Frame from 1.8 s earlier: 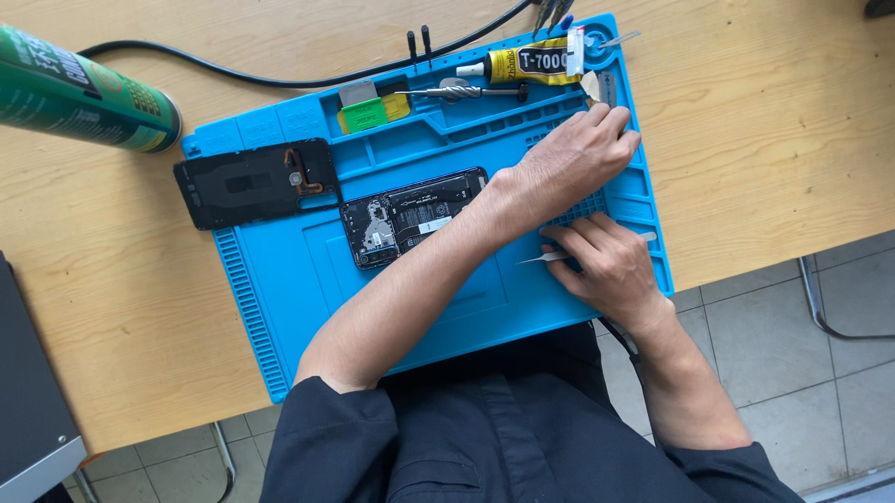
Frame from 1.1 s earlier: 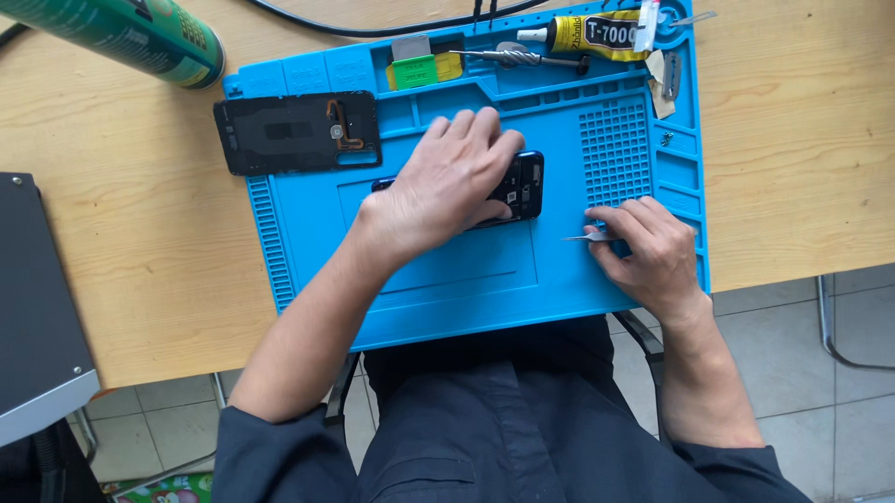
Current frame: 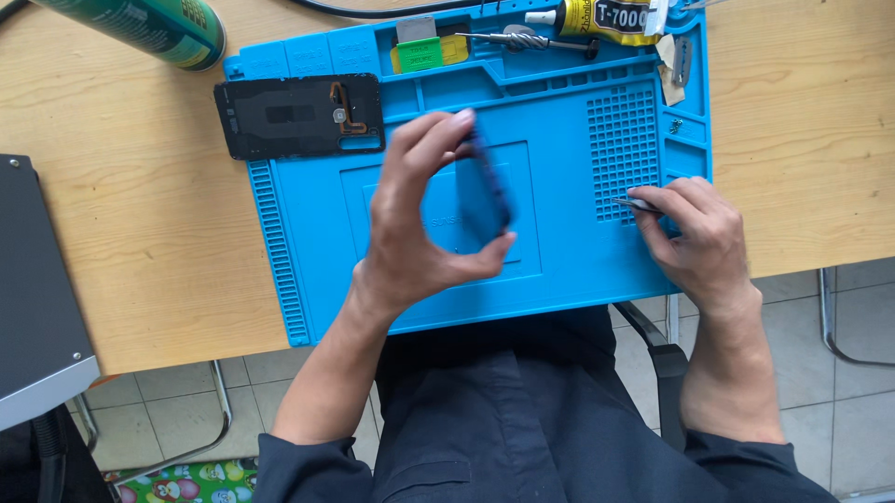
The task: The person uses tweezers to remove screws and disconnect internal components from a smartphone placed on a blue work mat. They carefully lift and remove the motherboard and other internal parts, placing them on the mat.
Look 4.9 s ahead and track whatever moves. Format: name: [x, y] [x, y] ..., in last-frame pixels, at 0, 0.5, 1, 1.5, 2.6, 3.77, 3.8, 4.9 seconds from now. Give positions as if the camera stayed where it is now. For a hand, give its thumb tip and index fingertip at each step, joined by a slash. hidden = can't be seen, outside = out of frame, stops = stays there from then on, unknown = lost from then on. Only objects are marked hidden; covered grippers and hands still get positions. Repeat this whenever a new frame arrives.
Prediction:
opened smartphone: [484, 179] [412, 224] [438, 190] stops
metal tweezers: [657, 208] [628, 201] [595, 226] [536, 261] [731, 133] [722, 136] [722, 135] [707, 130]
left hand: [515, 238]/[463, 136] [386, 282]/[352, 178] [423, 251]/[417, 200] [462, 253]/[455, 254] [630, 162]/[643, 143] [460, 285]/[458, 278] [464, 284]/[462, 277] [404, 250]/[373, 169]
right hand: [637, 211]/[635, 197] [602, 204]/[597, 192] [552, 239]/[545, 225] [491, 276]/[505, 274] [706, 126]/[709, 120] [700, 129]/[706, 128] [699, 129]/[704, 129] [692, 132]/[685, 110]

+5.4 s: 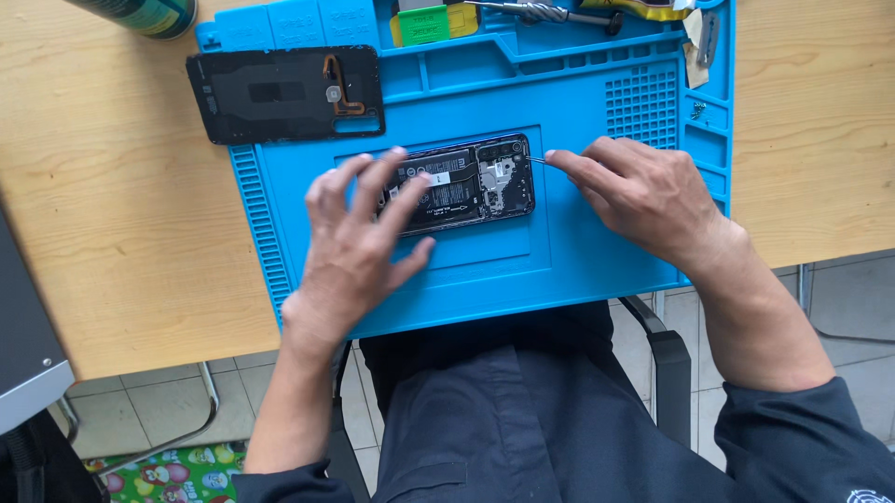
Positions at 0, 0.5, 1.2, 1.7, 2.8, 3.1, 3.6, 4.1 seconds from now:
metal tweezers: [594, 169] [592, 161] [583, 162] [585, 160] [594, 157] [591, 155] [578, 159] [609, 160]
left hand: [430, 246]/[425, 183] [483, 244]/[492, 176] [484, 237]/[491, 178] [485, 233]/[492, 178] [486, 224]/[489, 174] [487, 224]/[490, 174] [487, 223]/[490, 173] [490, 200]/[492, 177]
right hand: [579, 179]/[553, 160] [563, 177]/[537, 163] [557, 174]/[538, 166] [562, 164]/[530, 163] [553, 176]/[537, 165] [557, 168]/[533, 165] [554, 168]/[526, 163] [582, 173]/[561, 165]

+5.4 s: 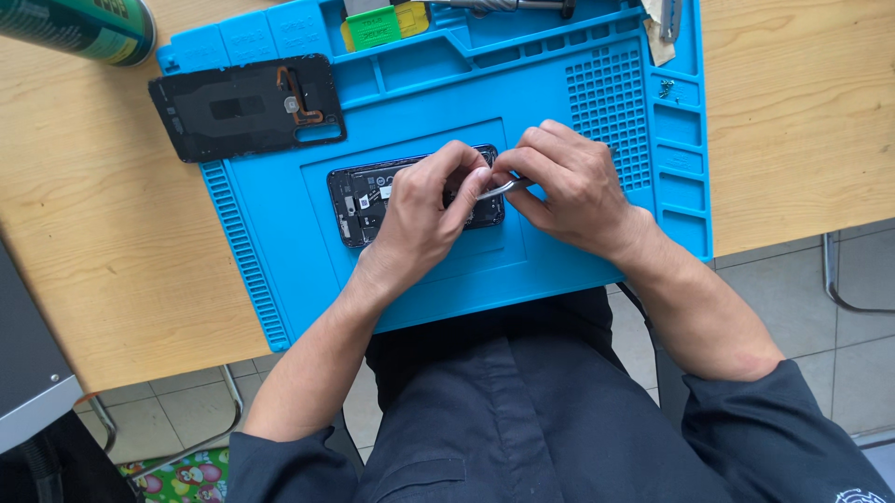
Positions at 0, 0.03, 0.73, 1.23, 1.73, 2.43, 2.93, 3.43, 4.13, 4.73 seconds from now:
metal tweezers: [523, 182] [523, 181] [551, 203] [640, 142] [729, 80] [693, 94] [722, 85] [726, 91] [730, 90] [558, 163]
green rotary tool with metal rod: hidden hidden hidden hidden hidden outside outside [245, 59] [10, 235] [25, 224]
left hand: [489, 174]/[487, 181] [489, 174]/[486, 181] [439, 152]/[451, 162] [214, 176]/[241, 232] [330, 229]/[324, 212] outside outside [299, 69]/[246, 23] outside [54, 211]/[14, 203]
right hand: [496, 178]/[495, 178] [497, 177]/[496, 178] [506, 209]/[495, 209] [654, 88]/[653, 96] [710, 72]/[706, 77] [663, 76]/[666, 58] [699, 79]/[705, 81] [701, 84]/[703, 85] [715, 79]/[707, 70] [534, 169]/[516, 166]

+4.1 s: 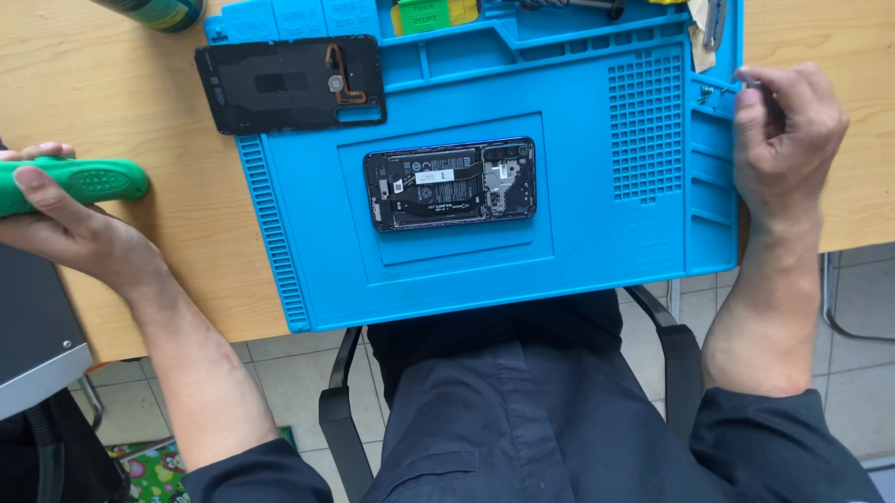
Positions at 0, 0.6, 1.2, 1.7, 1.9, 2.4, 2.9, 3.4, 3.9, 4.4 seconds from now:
metal tweezers: [766, 101] [595, 159] [597, 152] [786, 126] [794, 124] [716, 176] [619, 198] [619, 202] [621, 195] [638, 181]
green rotary tool with metal rod: [59, 184] [70, 176] [71, 176] [93, 178] [99, 178] [91, 177] stops
left hand: [18, 184]/[19, 176] [90, 169]/[51, 158] [93, 166]/[56, 160] [95, 166]/[101, 163] [97, 167]/[105, 162] [84, 254]/[56, 273] [503, 232]/[505, 225] [519, 203]/[526, 206] stops
right hand: [753, 88]/[743, 80] [569, 164]/[553, 159] [552, 161]/[540, 160] [753, 126]/[714, 100] [766, 127]/[728, 99] [719, 168]/[697, 175] [585, 204]/[567, 200] [578, 212]/[555, 204] [585, 200]/[568, 199] [613, 175]/[605, 168]

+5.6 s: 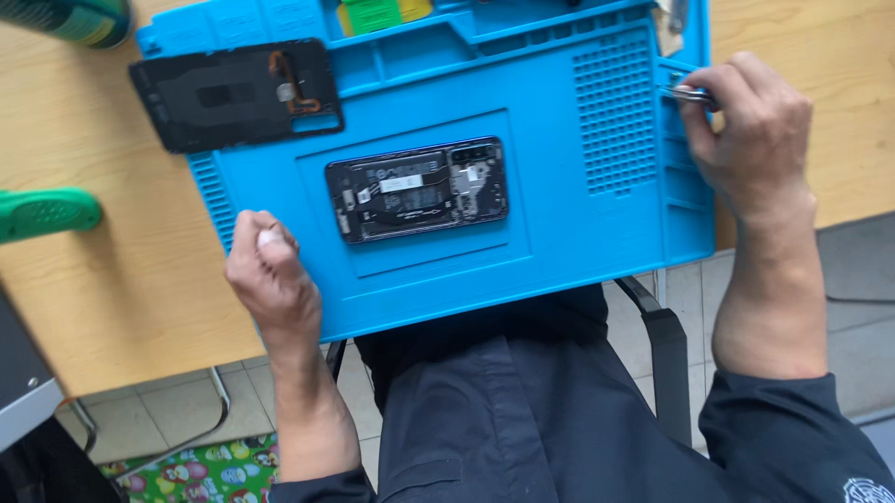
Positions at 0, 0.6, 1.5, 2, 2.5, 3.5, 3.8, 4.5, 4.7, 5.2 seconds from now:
opened smartphone: [415, 190] [415, 190] [415, 190] [415, 190] [415, 190] [415, 190] [415, 190] [415, 190] [409, 191] [428, 211]
metal tweezers: [710, 98] [695, 96] [585, 171] [576, 190] [600, 166] [643, 164] [646, 156] [583, 164] [597, 162] [596, 180]
left hand: [266, 236]/[291, 257] [318, 192]/[326, 221] [275, 382]/[229, 348] [468, 215]/[471, 204] [477, 196]/[488, 201] [620, 54]/[650, 43] [656, 86]/[677, 48] [409, 314]/[374, 246] [387, 249]/[358, 162] [421, 275]/[371, 198]
right hand: [687, 91]/[691, 93] [694, 81]/[686, 65] [571, 173]/[545, 167] [557, 196]/[520, 194] [586, 165]/[566, 160] [582, 160]/[570, 154] [582, 162]/[577, 150] [578, 161]/[572, 145] [577, 165]/[573, 143] [496, 216]/[495, 159]

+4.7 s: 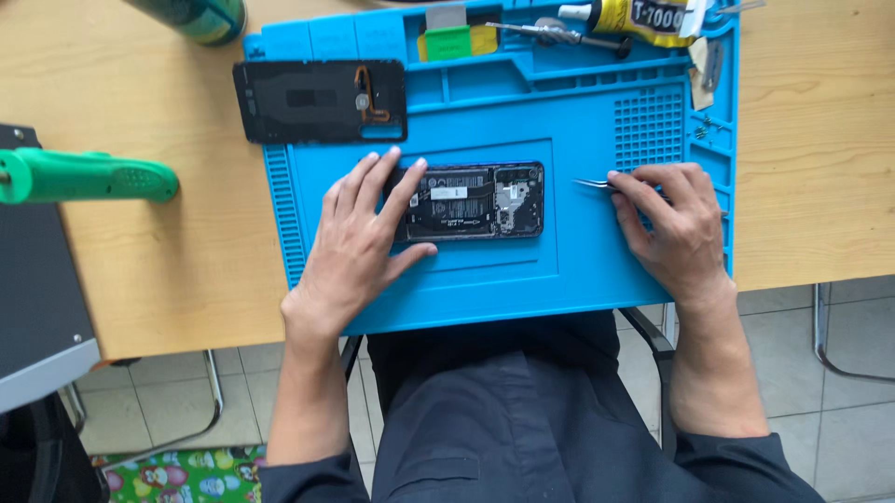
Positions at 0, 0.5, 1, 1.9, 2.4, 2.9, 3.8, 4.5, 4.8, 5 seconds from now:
opened smartphone: [461, 203] [475, 224] [555, 216] [535, 255] [527, 266] [522, 259] [513, 259] [515, 254] stops
left hand: [433, 253]/[425, 170] [460, 281]/[428, 204] [535, 312]/[484, 214] [490, 259]/[475, 205] [486, 278]/[444, 212] [501, 251]/[491, 201] [503, 210]/[531, 177] [525, 204]/[534, 165] [522, 212]/[531, 170] [517, 207]/[533, 170]
right hand: [615, 198]/[614, 178] [537, 234]/[543, 183] [577, 282]/[517, 162] [596, 238]/[494, 228] [589, 243]/[482, 252] [580, 253]/[486, 240] [551, 252]/[472, 275] [557, 245]/[472, 274] stops

